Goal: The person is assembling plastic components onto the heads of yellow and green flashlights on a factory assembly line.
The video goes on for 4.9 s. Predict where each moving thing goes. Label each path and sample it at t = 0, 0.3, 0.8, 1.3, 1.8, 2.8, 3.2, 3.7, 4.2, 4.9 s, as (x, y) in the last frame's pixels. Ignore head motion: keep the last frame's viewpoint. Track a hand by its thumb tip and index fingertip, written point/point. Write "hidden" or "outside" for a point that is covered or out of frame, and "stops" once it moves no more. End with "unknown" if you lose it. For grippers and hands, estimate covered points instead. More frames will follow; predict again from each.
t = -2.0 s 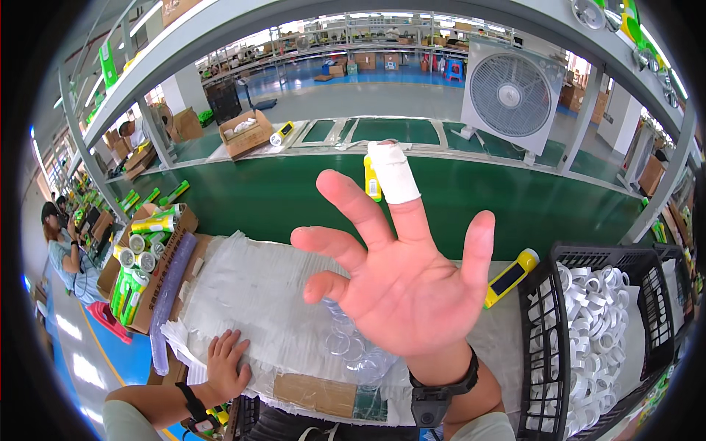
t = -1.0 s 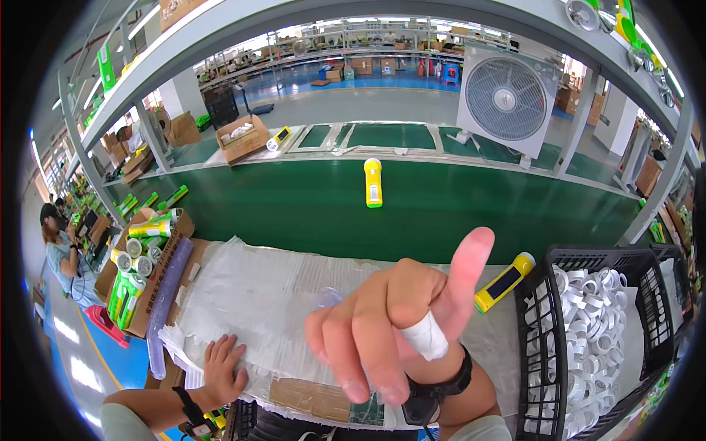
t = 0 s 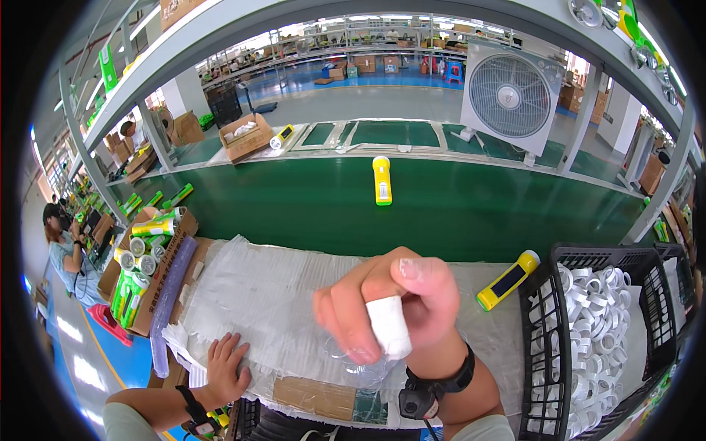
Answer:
long purple sleeve of lenses: (167, 298) (167, 298) (167, 298) (167, 298) (167, 298) (170, 281) (178, 264) (173, 280) stops
right hand: (409, 252)/(404, 342) (330, 425)/(316, 398) (363, 426)/(340, 381) (366, 431)/(384, 393) outside/(388, 391) (368, 425)/(400, 373) (406, 408)/(417, 356) (396, 324)/(409, 248) (524, 421)/(492, 375) (537, 438)/(512, 379)

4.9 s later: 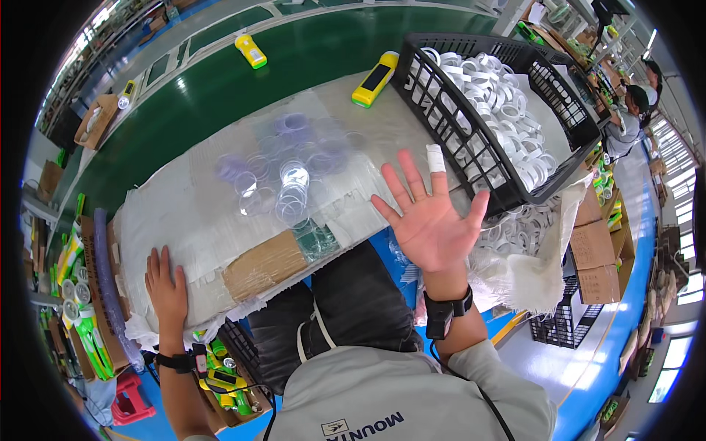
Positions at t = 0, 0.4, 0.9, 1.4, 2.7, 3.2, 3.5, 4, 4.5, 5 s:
small stack of clear lenses: (232, 169) (232, 169) (224, 166) (250, 176) (211, 170) (209, 173) stops
neat stack of clear lenses: (292, 125) (292, 125) (292, 125) (292, 125) (286, 133) (284, 121) (271, 127) (242, 172) (233, 215) (214, 219)
loose clear lenses: (265, 176) (265, 176) (265, 176) (270, 176) (342, 185) stops
left hand: (177, 270)/(164, 247) (183, 271)/(166, 247) (243, 183)/(227, 140) (258, 197)/(260, 164) (207, 164)/(207, 145) (219, 174)/(218, 155) (289, 132)/(273, 94) (263, 189)/(245, 143) (242, 230)/(229, 197) (223, 227)/(217, 205)
right hand: (498, 193)/(432, 147) (430, 144)/(414, 120) (313, 140)/(320, 109) (298, 93)/(297, 73) (285, 134)/(283, 119) (274, 120)/(273, 110) (271, 102)/(261, 99) (241, 167)/(240, 130) (232, 219)/(228, 170) (234, 188)/(234, 149)

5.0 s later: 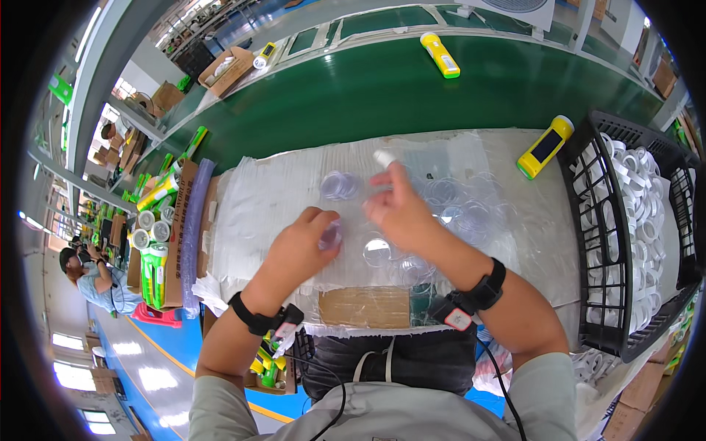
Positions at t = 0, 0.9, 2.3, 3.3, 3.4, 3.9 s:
neat stack of clear lenses: (330, 234) (349, 214) stops
tall stack of clear lenses: (423, 248) (423, 248) (430, 215) (444, 191) (441, 190) (437, 180)
left hand: (336, 244)/(337, 219) (357, 232)/(348, 181) (449, 245)/(419, 192) (462, 218)/(438, 153) (462, 217)/(436, 151) (446, 206)/(441, 156)
right hand: (363, 212)/(374, 166) (415, 159)/(424, 118) (429, 211)/(426, 174) (448, 191)/(440, 169) (449, 191)/(439, 168) (454, 193)/(441, 142)

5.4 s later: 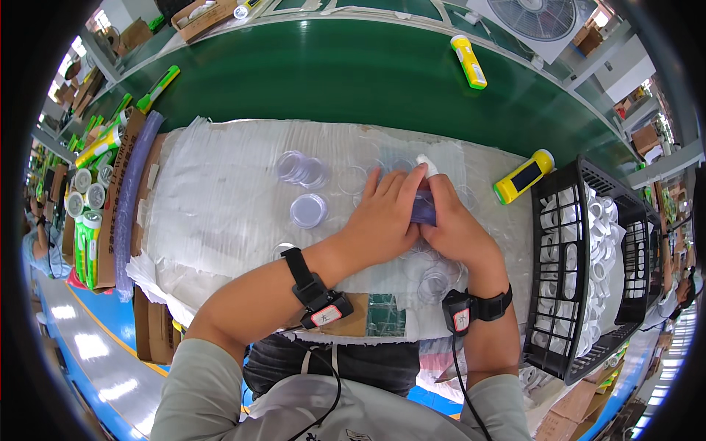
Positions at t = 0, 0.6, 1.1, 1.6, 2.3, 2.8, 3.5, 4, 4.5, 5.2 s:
tall stack of clear lenses: (422, 205) (420, 204) (427, 199) (443, 177) (451, 162) stops
loose clear lenses: (430, 265) (430, 265) (430, 265) (430, 265) (430, 265) (430, 265) (409, 235) (397, 236) (393, 237) (409, 234)
left hand: (408, 221)/(421, 166) (414, 224)/(422, 163) (408, 221)/(426, 167) (411, 209)/(407, 155) (318, 154)/(222, 57) (278, 283)/(272, 242) (399, 301)/(397, 248) (410, 336)/(430, 302) (403, 329)/(417, 288) (232, 125)/(231, 99)
right hand: (427, 223)/(419, 173) (430, 217)/(429, 147) (428, 217)/(423, 169) (442, 182)/(464, 157) (453, 160)/(475, 138) (466, 237)/(487, 214) (421, 231)/(441, 206) (348, 184)/(348, 154) (411, 241)/(402, 219) (471, 249)/(478, 224)

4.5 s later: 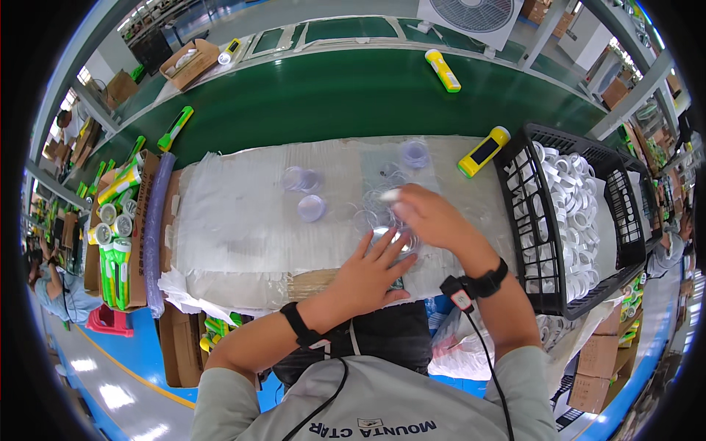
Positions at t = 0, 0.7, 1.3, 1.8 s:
green and yellow flashlight: (175, 128) (175, 128) (183, 129) (200, 202)
left hand: (407, 296)/(412, 258) (244, 150)/(240, 130) (180, 144)/(171, 135) (241, 217)/(229, 165)
right hand: (397, 218)/(388, 204) (455, 222)/(457, 200) (465, 247)/(470, 229) (422, 256)/(440, 210)

